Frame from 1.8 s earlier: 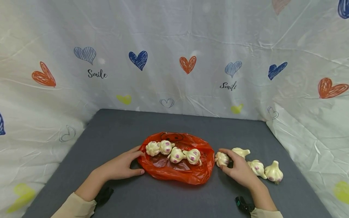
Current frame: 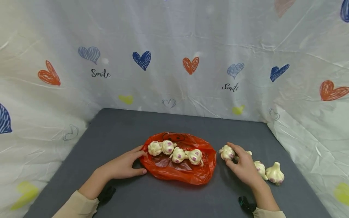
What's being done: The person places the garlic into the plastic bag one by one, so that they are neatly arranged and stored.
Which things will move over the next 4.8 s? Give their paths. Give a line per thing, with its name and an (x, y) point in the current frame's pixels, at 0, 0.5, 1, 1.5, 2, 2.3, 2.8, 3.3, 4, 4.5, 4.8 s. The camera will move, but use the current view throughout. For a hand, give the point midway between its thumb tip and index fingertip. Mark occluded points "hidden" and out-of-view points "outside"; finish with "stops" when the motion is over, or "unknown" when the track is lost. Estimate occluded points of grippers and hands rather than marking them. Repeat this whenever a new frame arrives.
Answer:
white garlic bulb: (227, 153) (227, 151) (225, 149) (215, 143) (204, 140) (196, 138) (183, 139) (171, 142) (160, 153) (158, 156) (157, 157)
right hand: (225, 151) (224, 149) (222, 147) (213, 142) (202, 138) (194, 137) (181, 138) (169, 141) (157, 152) (155, 155) (154, 156)

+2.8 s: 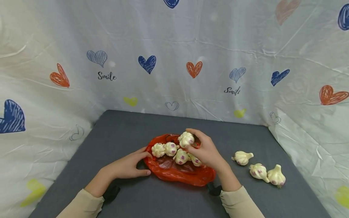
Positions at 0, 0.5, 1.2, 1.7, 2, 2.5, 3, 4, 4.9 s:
white garlic bulb: (187, 140) (175, 143) (164, 154) (162, 156) (161, 158) (160, 162) stops
right hand: (184, 139) (173, 142) (161, 152) (159, 155) (158, 156) (156, 162) (156, 163) (157, 162) (163, 154)

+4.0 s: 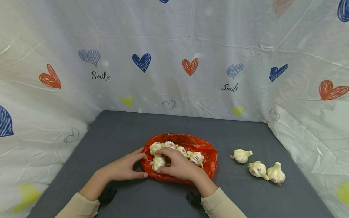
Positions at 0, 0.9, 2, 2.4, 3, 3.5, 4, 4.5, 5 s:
right hand: (154, 162) (160, 154) (182, 138) (189, 135) (198, 133) (203, 133) (210, 133) (218, 133) (223, 134)

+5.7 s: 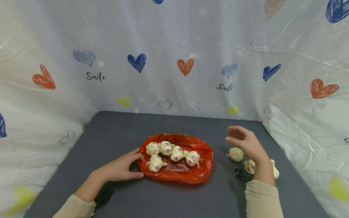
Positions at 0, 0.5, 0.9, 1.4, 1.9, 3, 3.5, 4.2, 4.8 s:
right hand: (226, 133) (231, 134) (231, 136) (231, 140) (232, 144) (231, 150) (231, 152) (231, 152) (230, 147)

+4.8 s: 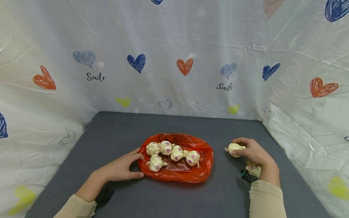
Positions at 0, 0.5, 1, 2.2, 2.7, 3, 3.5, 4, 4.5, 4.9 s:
white garlic bulb: (235, 150) (233, 147) (232, 145) (228, 141) (225, 141) (222, 140) (218, 141) (212, 142) (205, 142) (200, 143)
right hand: (230, 147) (229, 143) (227, 142) (225, 139) (221, 138) (218, 138) (214, 139) (208, 140) (201, 140) (196, 142)

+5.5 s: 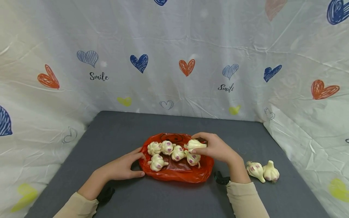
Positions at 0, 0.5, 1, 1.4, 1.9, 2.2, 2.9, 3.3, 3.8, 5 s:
white garlic bulb: (194, 147) (186, 151) (176, 156) (173, 158) (171, 160) (171, 162) (172, 162) stops
right hand: (189, 146) (181, 150) (171, 155) (166, 158) (165, 160) (165, 162) (165, 161) (166, 161) (167, 158) (173, 152)

